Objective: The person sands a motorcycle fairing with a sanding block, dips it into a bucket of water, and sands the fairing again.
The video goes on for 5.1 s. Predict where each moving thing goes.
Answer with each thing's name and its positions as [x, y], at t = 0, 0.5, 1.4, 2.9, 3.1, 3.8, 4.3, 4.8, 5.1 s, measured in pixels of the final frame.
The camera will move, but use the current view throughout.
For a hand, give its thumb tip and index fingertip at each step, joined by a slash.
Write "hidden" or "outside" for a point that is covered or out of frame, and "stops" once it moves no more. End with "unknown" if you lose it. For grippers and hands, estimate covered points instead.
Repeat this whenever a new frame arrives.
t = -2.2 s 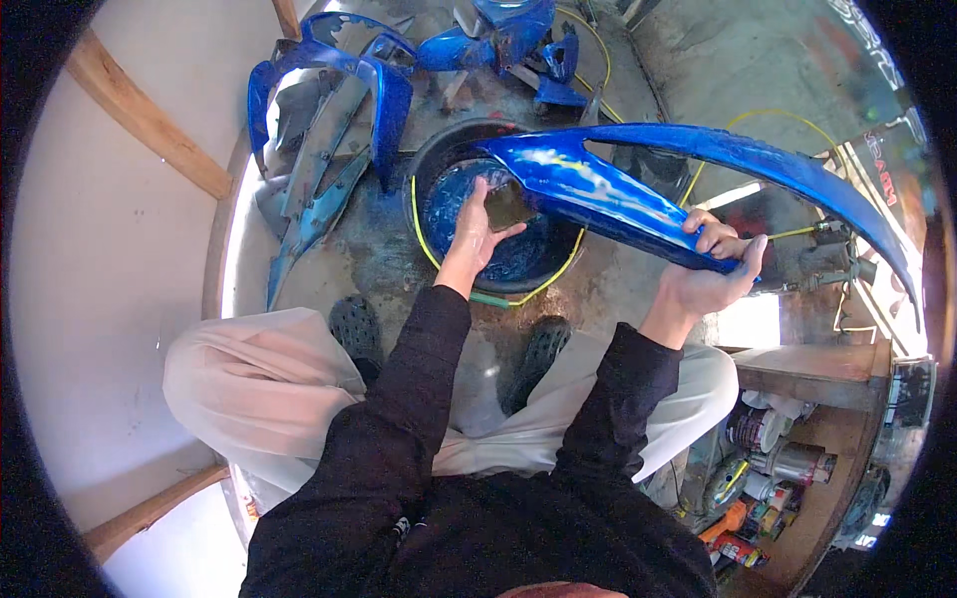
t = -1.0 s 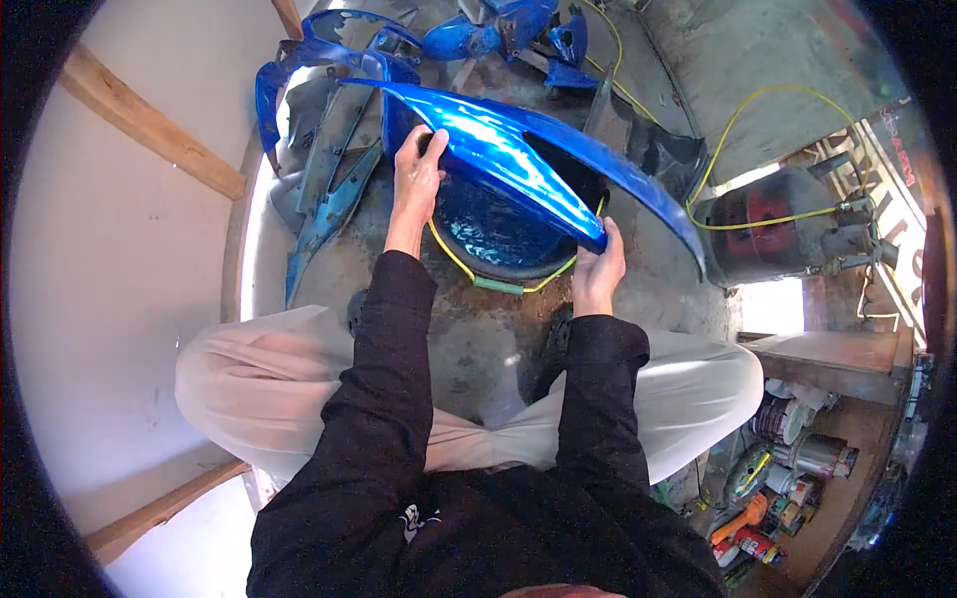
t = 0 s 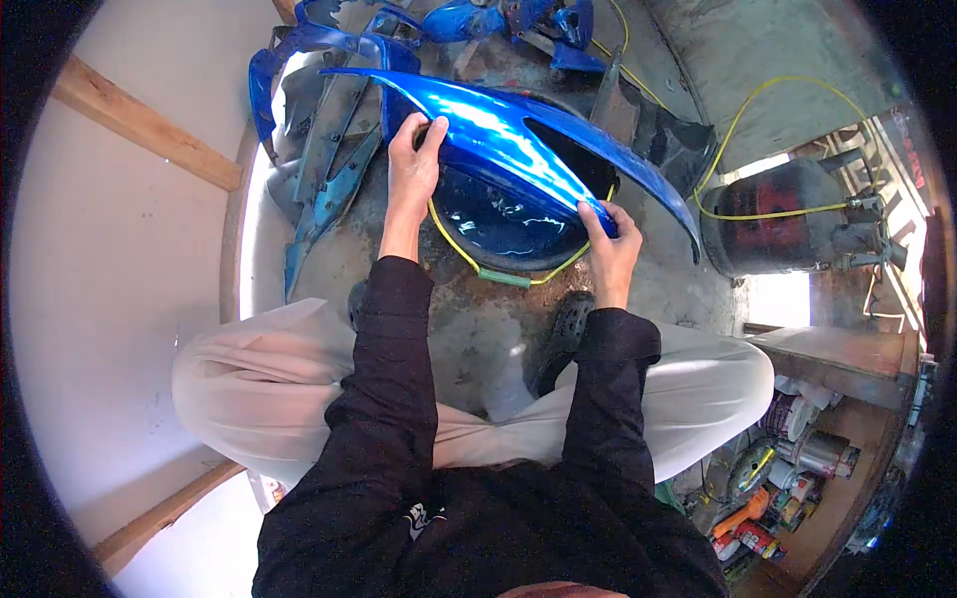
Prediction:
long forked blue motorcycle fairing: [508, 129] [513, 117] [493, 127] [500, 130] [492, 131] [500, 132] [507, 130] [489, 126] [492, 126]
dark sanding block: [420, 135] [419, 100] [408, 136] [406, 115] [419, 113] [465, 109] [491, 130] [423, 95] [539, 154]
left hand: [445, 116]/[441, 126] [448, 80]/[438, 96] [380, 132]/[390, 114] [383, 106]/[392, 96] [423, 110]/[420, 86] [480, 145]/[490, 120] [476, 157]/[494, 138] [447, 130]/[461, 106] [514, 176]/[532, 156]
right hand: [582, 203]/[596, 203] [573, 202]/[610, 169] [561, 205]/[582, 190] [605, 195]/[607, 188] [581, 204]/[587, 195] [572, 204]/[575, 200] stops

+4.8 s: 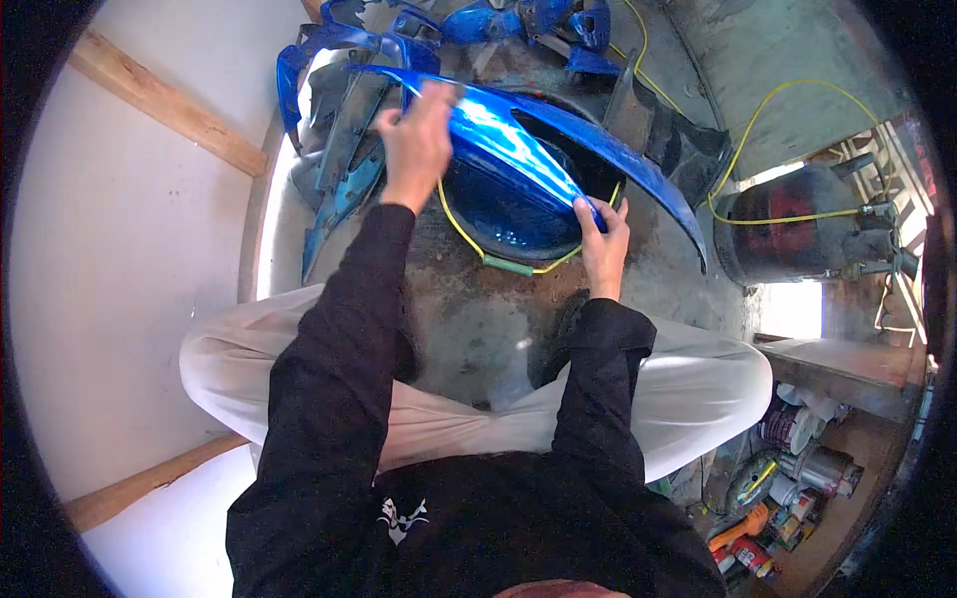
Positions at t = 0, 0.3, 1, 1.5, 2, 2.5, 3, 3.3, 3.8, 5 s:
dark sanding block: [441, 93] [547, 150] [507, 127] [508, 123] [446, 92] [474, 107] [472, 106] [472, 106] [473, 104] [483, 111]
left hand: [462, 126]/[476, 103] [523, 171]/[540, 152] [496, 139]/[504, 118] [489, 130]/[500, 108] [458, 109]/[461, 88] [481, 124]/[486, 103] [478, 124]/[483, 106] [480, 124]/[484, 107] [486, 127]/[489, 110] [493, 130]/[494, 116]
right hand: [581, 199]/[586, 197] [580, 202]/[585, 202] [598, 198]/[593, 196] [665, 204]/[614, 197] [620, 191]/[609, 191] [503, 209]/[514, 222] [514, 218]/[514, 203] [500, 216]/[506, 202] [592, 176]/[597, 165] [597, 187]/[600, 207]

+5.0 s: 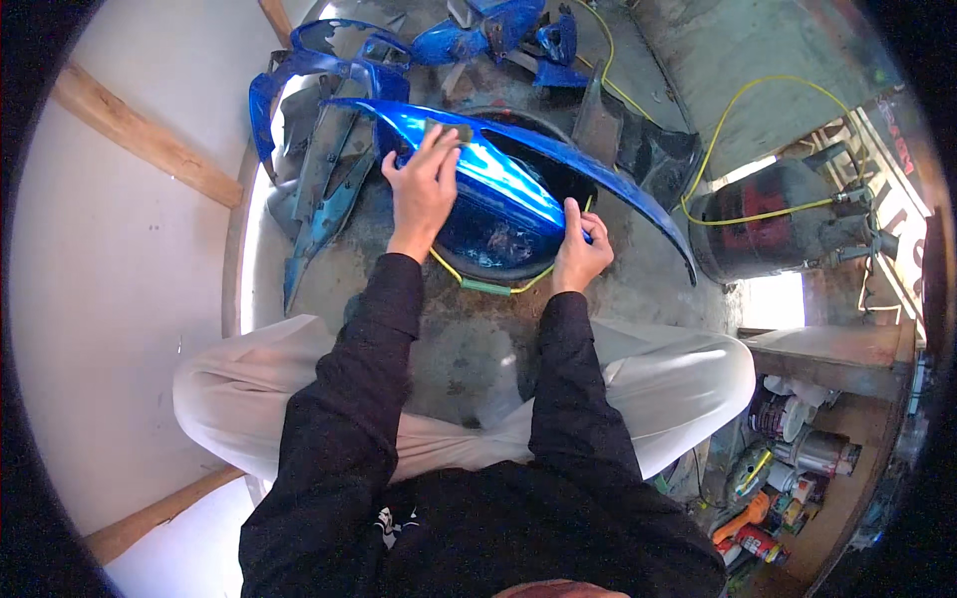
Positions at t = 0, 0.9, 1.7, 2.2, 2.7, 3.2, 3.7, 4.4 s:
long forked blue motorcycle fairing: [478, 147] [469, 144] [468, 147] [460, 159] [443, 189] [463, 138] [468, 137] [451, 144]
dark sanding block: [449, 135] [513, 172] [440, 130] [393, 129] [339, 174] [367, 85] [385, 98] [410, 119]
left hand: [459, 153]/[460, 139] [500, 187]/[506, 170] [452, 152]/[457, 140] [410, 139]/[411, 127] [349, 170]/[353, 168] [345, 83]/[365, 81] [387, 88]/[399, 87] [386, 111]/[396, 107]
right hand: [567, 201]/[571, 220] [610, 209]/[585, 232] [600, 206]/[582, 235] [618, 221]/[589, 248] [616, 218]/[586, 246] [618, 214]/[593, 235] [605, 220]/[583, 249] [586, 211]/[571, 237]

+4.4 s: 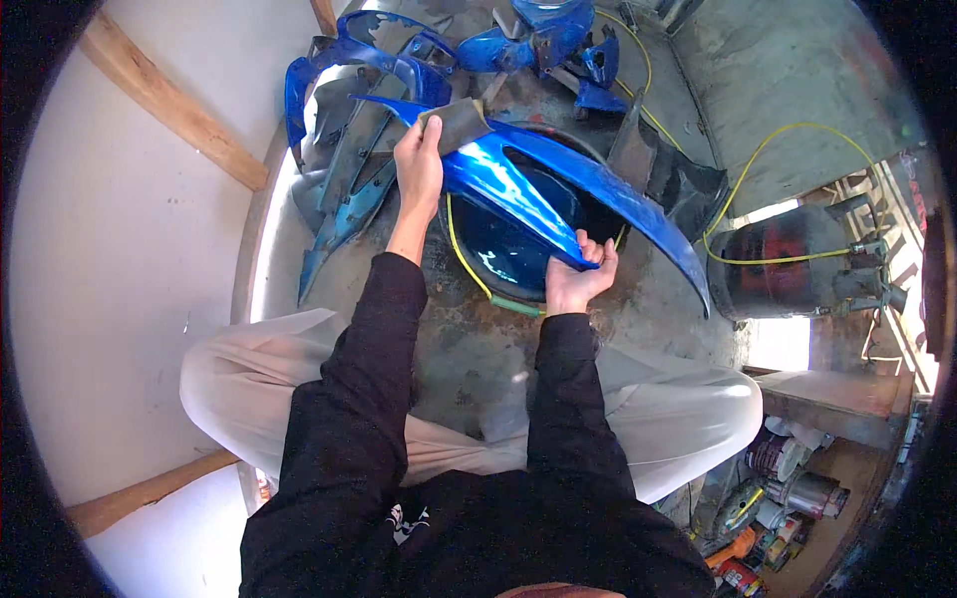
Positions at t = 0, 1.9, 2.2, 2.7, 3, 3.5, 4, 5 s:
long forked blue motorcycle fairing: [496, 155] [515, 160] [510, 168] [515, 155] [520, 153] [515, 170] [525, 172] [529, 169]
dark sanding block: [458, 124] [454, 141] [452, 140] [511, 172] [520, 169] [474, 147] [500, 154] [501, 162]
left hand: [434, 112]/[444, 110] [424, 125]/[434, 118] [426, 127]/[434, 126] [510, 190]/[511, 170] [512, 178]/[511, 164] [497, 172]/[495, 162] [511, 169]/[505, 151] [513, 181]/[510, 167]
right hand: [619, 238]/[601, 262] [646, 256]/[621, 280] [651, 257]/[623, 280] [644, 251]/[620, 275] [642, 248]/[621, 274] [642, 250]/[623, 275] [639, 242]/[624, 242] [661, 241]/[662, 232]

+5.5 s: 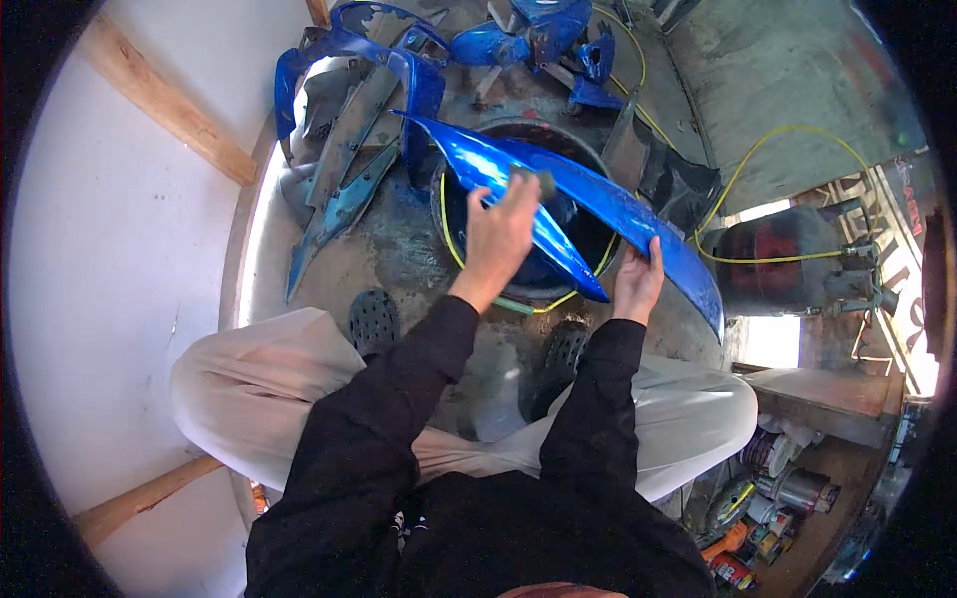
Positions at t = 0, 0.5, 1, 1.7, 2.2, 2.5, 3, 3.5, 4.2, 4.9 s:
dark sanding block: [535, 184] [481, 148] [528, 174] [471, 138] [509, 171] [505, 165] [510, 167] [463, 137] [483, 142] [517, 170]
left hand: [528, 199]/[530, 176] [495, 165]/[489, 144] [524, 189]/[526, 165] [493, 165]/[491, 147] [511, 177]/[511, 165] [511, 172]/[507, 163] [508, 166]/[503, 160] [485, 144]/[479, 147] [495, 149]/[492, 150] [516, 166]/[509, 163]

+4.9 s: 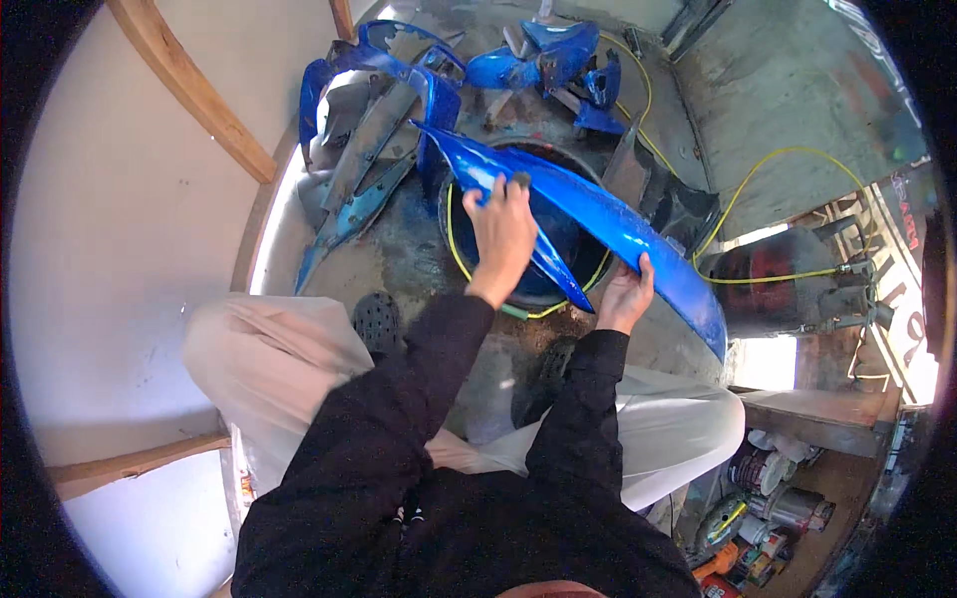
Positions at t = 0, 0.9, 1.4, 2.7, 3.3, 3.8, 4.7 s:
long forked blue motorcycle fairing: [517, 166] [511, 184] [516, 184] [520, 182] [514, 180] [491, 190] [514, 160]
dark sanding block: [517, 182] [452, 34] [392, 166] [485, 163] [449, 137] [473, 195] [470, 127]
left hand: [517, 178]/[511, 176] [450, 24]/[434, 26] [386, 153]/[381, 164] [475, 186]/[484, 172] [437, 163]/[445, 147] [452, 210]/[463, 189] [452, 122]/[467, 117]
right hand: [647, 252]/[646, 241] [595, 265]/[589, 260] [636, 274]/[610, 273] [650, 274]/[617, 299] [648, 278]/[614, 301] [631, 272]/[600, 292] [668, 267]/[633, 291]

